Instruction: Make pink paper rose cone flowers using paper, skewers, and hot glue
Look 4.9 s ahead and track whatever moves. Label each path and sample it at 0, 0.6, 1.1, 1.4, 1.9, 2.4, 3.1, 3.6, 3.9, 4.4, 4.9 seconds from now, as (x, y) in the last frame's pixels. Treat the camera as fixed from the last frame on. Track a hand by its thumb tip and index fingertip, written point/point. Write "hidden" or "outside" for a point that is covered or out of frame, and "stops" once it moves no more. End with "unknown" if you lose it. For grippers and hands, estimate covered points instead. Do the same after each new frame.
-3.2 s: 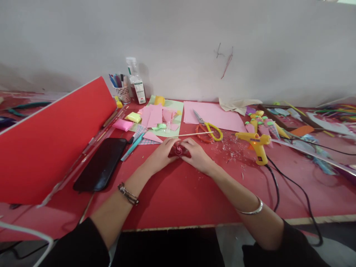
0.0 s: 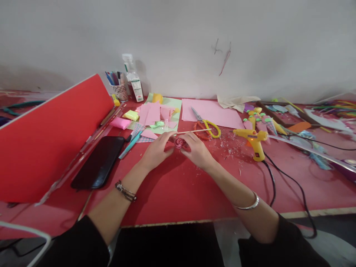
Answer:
pink paper rose: (179, 142) (179, 143) (182, 139) (182, 140) (182, 142) (179, 148) (180, 150) (177, 150) stops
pink paper cone: (149, 134) (149, 134) (149, 134) (149, 134) (149, 134) hidden hidden (156, 135) (161, 148) (170, 151) (159, 142)
yellow hot glue gun: (253, 138) (253, 138) (253, 138) (253, 138) (253, 138) (253, 138) (253, 138) (253, 138) (253, 138) (254, 138) (258, 119)
left hand: (172, 146)/(178, 135) (174, 146)/(178, 136) (176, 145)/(178, 135) (176, 143)/(179, 139) (175, 143)/(178, 140) (162, 138)/(163, 132) (151, 138)/(150, 130) (157, 139)/(156, 136) (167, 151)/(164, 147) (172, 152)/(164, 154) (155, 144)/(159, 139)
right hand: (180, 148)/(175, 141) (180, 147)/(175, 141) (179, 145)/(178, 139) (177, 147)/(178, 144) (178, 147)/(178, 144) (176, 153)/(177, 147) (178, 144)/(179, 141) (190, 140)/(187, 141) (213, 157)/(212, 160) (254, 154)/(260, 147) (258, 131)/(254, 128)

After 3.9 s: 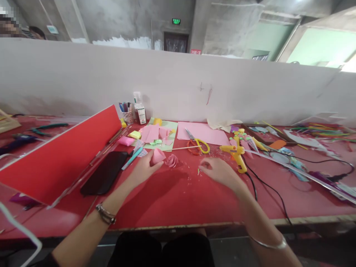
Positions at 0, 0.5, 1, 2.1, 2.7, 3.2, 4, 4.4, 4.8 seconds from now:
pink paper cone: (157, 156) (164, 160) (157, 155) (159, 158) (159, 159) (159, 159) (160, 160) stops
yellow hot glue gun: (235, 152) (235, 152) (233, 136) (186, 155) (186, 154) (187, 153) stops
left hand: (162, 160)/(160, 158) (166, 163)/(160, 165) (153, 157)/(157, 153) (159, 159)/(160, 158) (158, 158)/(157, 157) (158, 160)/(158, 156) (156, 163)/(157, 163) (159, 165)/(156, 168) (161, 166)/(157, 170)
right hand: (200, 167)/(200, 170) (236, 165)/(241, 161) (234, 146)/(232, 143) (188, 163)/(188, 151) (191, 163)/(189, 153) (193, 162)/(190, 156) (195, 162)/(191, 157) (195, 161)/(191, 158) (190, 160)/(193, 156)

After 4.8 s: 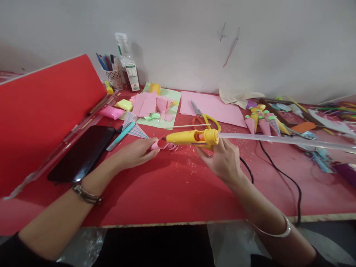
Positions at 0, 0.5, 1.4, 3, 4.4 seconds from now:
left hand: (158, 149)/(153, 153) (156, 150)/(150, 153) (154, 150)/(149, 154) (155, 148)/(150, 151) (150, 141)/(144, 155)

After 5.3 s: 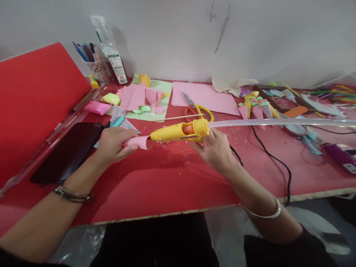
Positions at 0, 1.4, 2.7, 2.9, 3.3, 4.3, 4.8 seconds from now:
pink paper rose: (160, 144) (160, 144) (160, 144) (160, 144) (160, 144) (160, 144) (156, 135)
pink paper cone: (139, 142) (139, 140) (132, 131) (134, 130) (137, 130) (136, 125) (136, 123)
yellow hot glue gun: (185, 131) (187, 127) (205, 111) (237, 110) (251, 123) (248, 125) (248, 125)
left hand: (138, 145)/(138, 142) (142, 148)/(135, 138) (133, 135)/(124, 138) (134, 133)/(127, 137) (136, 133)/(127, 139) (134, 126)/(129, 136) (133, 124)/(133, 132)
right hand: (193, 139)/(189, 132) (194, 138)/(189, 129) (198, 126)/(206, 113) (233, 124)/(235, 121) (248, 133)/(249, 126) (177, 149)/(169, 121) (160, 144)/(156, 132)

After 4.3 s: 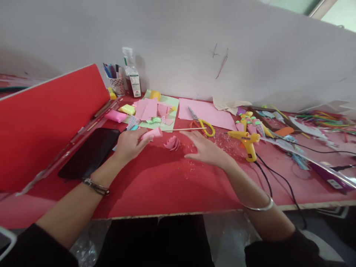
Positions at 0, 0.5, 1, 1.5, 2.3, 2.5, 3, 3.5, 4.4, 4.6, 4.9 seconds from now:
pink paper rose: (172, 143) (172, 143) (169, 145) (177, 140) (179, 133) (180, 133) (179, 136) (178, 137) (177, 142) stops
pink paper cone: (153, 133) (152, 132) (152, 132) (154, 134) (165, 142) (165, 142) (166, 142) (165, 141) (165, 145) stops
left hand: (153, 134)/(145, 142) (151, 132)/(147, 139) (151, 132)/(147, 139) (153, 134)/(147, 143) (166, 142)/(156, 149) (167, 143)/(156, 149) (167, 144)/(159, 149) (166, 143)/(157, 149) (166, 146)/(158, 151) stops
right hand: (185, 156)/(179, 132) (170, 151)/(166, 141) (164, 152)/(164, 145) (174, 143)/(173, 142) (182, 134)/(181, 131) (183, 134)/(183, 129) (181, 137)/(177, 133) (181, 139)/(176, 135) (180, 144)/(175, 144) (180, 144)/(174, 145) (177, 145)/(173, 145)

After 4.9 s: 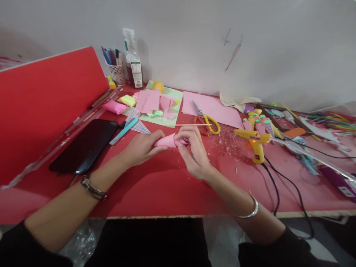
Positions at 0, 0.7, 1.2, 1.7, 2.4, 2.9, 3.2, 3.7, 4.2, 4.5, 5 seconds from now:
pink paper rose: (180, 140) (179, 138) (178, 136) (177, 139) (176, 140) (176, 140) (178, 141) (177, 142) (177, 141) (173, 144) (165, 151)
pink paper cone: (166, 141) (166, 139) (165, 136) (166, 137) (166, 140) (167, 140) (168, 140) (168, 142) (168, 143) (165, 144) (165, 152)
left hand: (169, 145)/(159, 146) (164, 142)/(162, 142) (161, 140)/(159, 138) (162, 138)/(159, 137) (167, 143)/(164, 141) (170, 146)/(163, 137) (170, 148)/(164, 137) (172, 148)/(166, 139) (172, 154)/(168, 139) (169, 146)/(169, 146) (173, 149)/(165, 148)
right hand: (181, 143)/(176, 143) (177, 141)/(175, 132) (179, 140)/(175, 134) (177, 140)/(175, 138) (178, 141)/(175, 142) (177, 141)/(177, 144) (178, 141)/(179, 142) (175, 143)/(172, 140) (182, 140)/(172, 134) (172, 150)/(172, 138) (159, 161)/(162, 136)

